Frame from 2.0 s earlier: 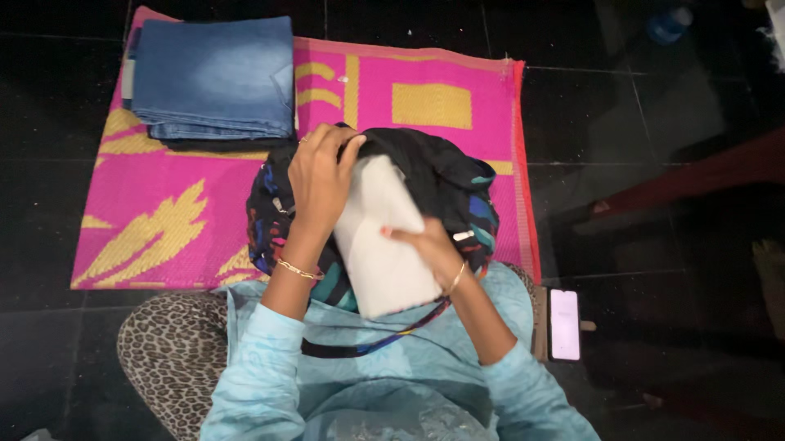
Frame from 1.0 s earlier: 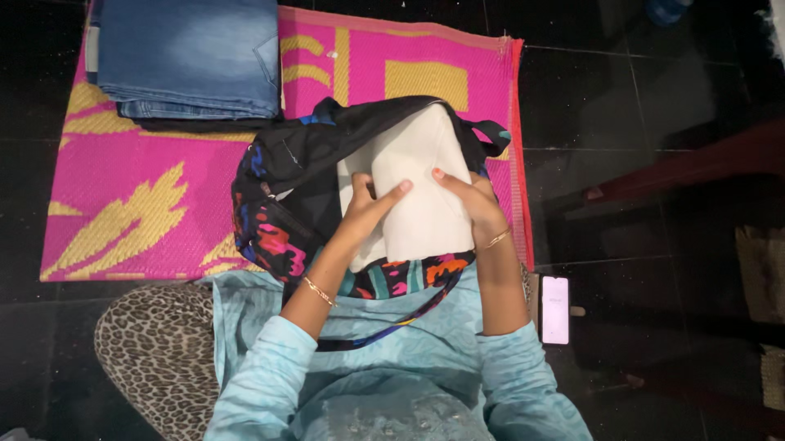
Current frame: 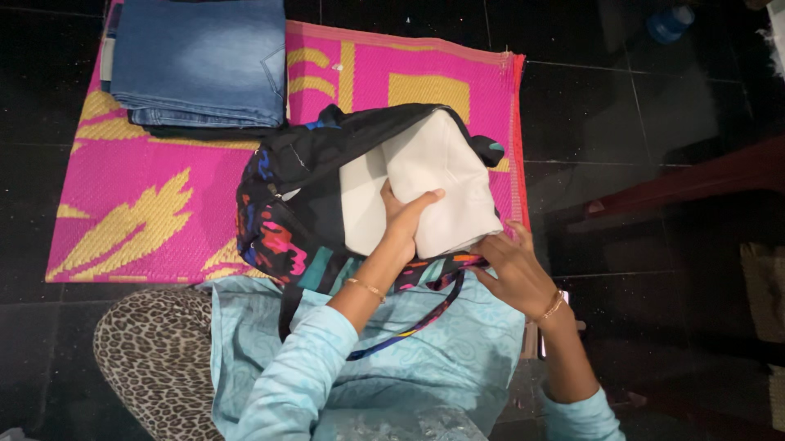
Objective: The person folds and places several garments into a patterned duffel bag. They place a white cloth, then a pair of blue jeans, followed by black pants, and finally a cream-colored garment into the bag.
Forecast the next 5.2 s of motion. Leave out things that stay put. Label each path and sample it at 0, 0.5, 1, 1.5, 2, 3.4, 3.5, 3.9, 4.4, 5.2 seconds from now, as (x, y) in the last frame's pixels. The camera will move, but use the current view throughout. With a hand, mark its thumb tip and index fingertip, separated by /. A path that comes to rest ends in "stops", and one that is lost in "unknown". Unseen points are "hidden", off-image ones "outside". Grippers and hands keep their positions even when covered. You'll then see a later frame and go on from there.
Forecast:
folded white cloth: (442, 184) (442, 196) (444, 198) (452, 189) (443, 178) (456, 172) (453, 188) (441, 185) (430, 180) (439, 211)
left hand: (440, 193)/(403, 172) (445, 208)/(395, 183) (448, 221)/(397, 203) (465, 200)/(456, 144) (472, 198)/(470, 150) (439, 163)/(415, 151) (420, 170)/(412, 159) (394, 182)/(380, 167) (377, 177)/(371, 187) (391, 119)/(386, 120)
right hand: (469, 273)/(474, 256) (482, 229)/(498, 252) (475, 242)/(483, 250) (478, 181)/(499, 158) (501, 142)/(504, 136) (414, 198)/(421, 168) (401, 209)/(419, 165) (401, 180)/(431, 142) (402, 166)/(421, 138) (426, 277)/(448, 216)

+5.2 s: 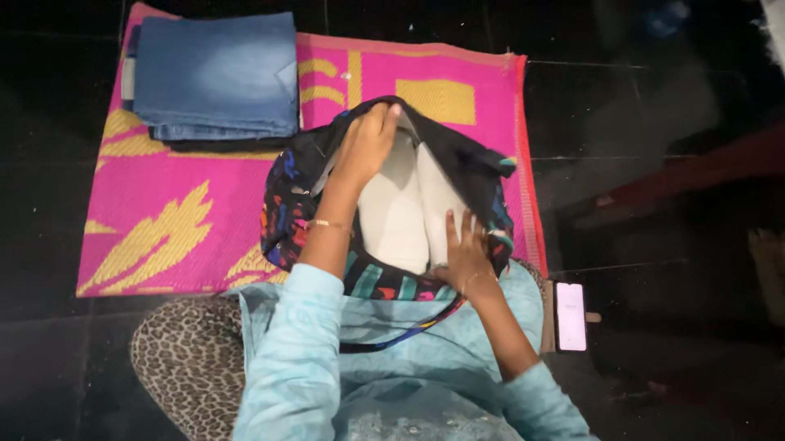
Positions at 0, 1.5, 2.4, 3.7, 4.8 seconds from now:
left hand: (395, 120)/(389, 122) (452, 177)/(432, 140) (397, 182)/(382, 148) (349, 223)/(328, 197) (371, 204)/(336, 182)
right hand: (434, 271)/(451, 211) (444, 257)/(449, 236) (405, 189)/(427, 153) (309, 213)/(309, 195) (385, 205)/(399, 167)

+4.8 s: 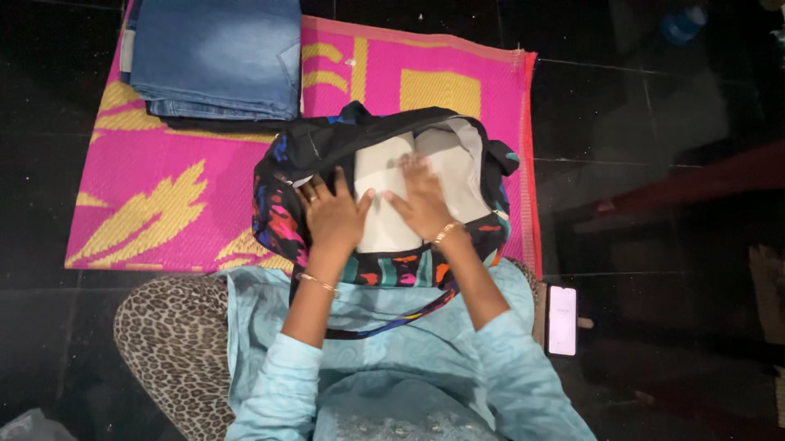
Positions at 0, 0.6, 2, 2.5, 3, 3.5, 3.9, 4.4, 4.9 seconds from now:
left hand: (374, 194)/(340, 169) (447, 154)/(432, 131) (421, 181)/(414, 145) (417, 164)/(408, 133) (410, 357)/(413, 344) (263, 214)/(249, 196) (307, 266)/(302, 247) (345, 287)/(346, 291) (311, 275)/(300, 277)
right hand: (389, 196)/(405, 158) (427, 238)/(451, 169) (421, 210)/(452, 170) (402, 205)/(439, 167) (399, 206)/(438, 165) (357, 208)/(373, 163) (349, 205)/(376, 162) (339, 215)/(361, 168) (342, 232)/(352, 167)

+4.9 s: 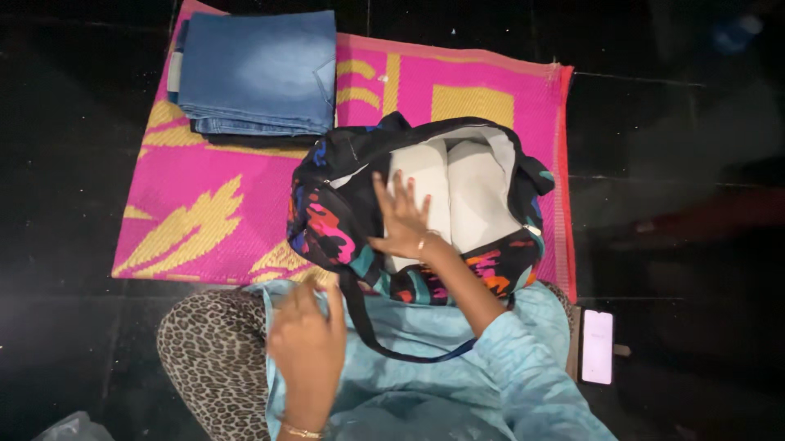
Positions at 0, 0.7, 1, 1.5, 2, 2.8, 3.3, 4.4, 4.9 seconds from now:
left hand: (344, 284)/(332, 285) (379, 227)/(366, 244) (402, 211)/(399, 199) (433, 215)/(421, 163) (398, 194)/(363, 160) (421, 177)/(403, 154) (421, 169)/(400, 148) unknown
right hand: (370, 245)/(382, 182) (340, 237)/(341, 213) (375, 234)/(365, 204) (432, 205)/(465, 164) (439, 195)/(473, 159) (419, 209)/(443, 170) (422, 193)/(438, 158) (412, 197)/(428, 164) (408, 195)/(425, 160)

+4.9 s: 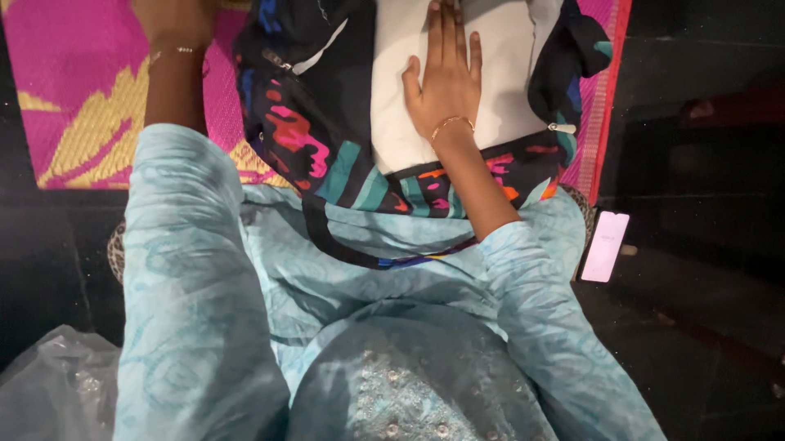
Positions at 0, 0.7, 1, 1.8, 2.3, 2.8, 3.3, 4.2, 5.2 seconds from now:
blue jeans: hidden outside outside outside (491, 93) (541, 148) (541, 151) (633, 211) (638, 239)
right hand: (414, 60)/(440, 3) (421, 53)/outside (420, 54)/outside (421, 73)/(434, 27) (485, 126)/(471, 112) (576, 198)/(555, 162) (532, 157)/(556, 139) (585, 161)/(613, 124) (599, 140)/(666, 116)

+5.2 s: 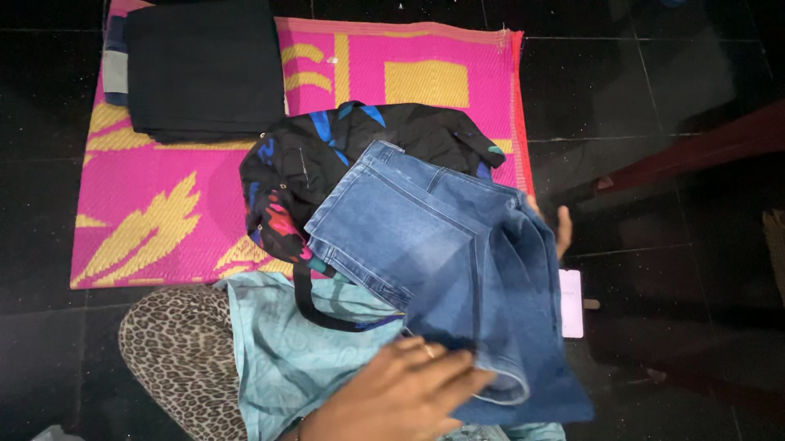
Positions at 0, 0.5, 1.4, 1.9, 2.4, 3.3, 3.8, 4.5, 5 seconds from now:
blue jeans: (451, 272) (441, 255) (410, 232) (411, 235) (436, 176) (393, 220) (404, 227) (409, 210) (405, 204)
left hand: (450, 423)/(480, 371) (441, 388)/(480, 339) (362, 188)/(333, 200) (369, 215)/(353, 210) (387, 201)/(368, 153) (375, 281)/(396, 256) (380, 253)/(355, 203) (376, 173)/(349, 156) (373, 169)/(350, 146)
right hand: (501, 218)/(542, 196) (507, 215)/(484, 202) (486, 182)/(488, 181) (479, 196)/(484, 189) (494, 194)/(500, 167) (448, 249)/(422, 230) (452, 265)/(463, 242) (457, 208)/(460, 211) (453, 187)/(472, 169)

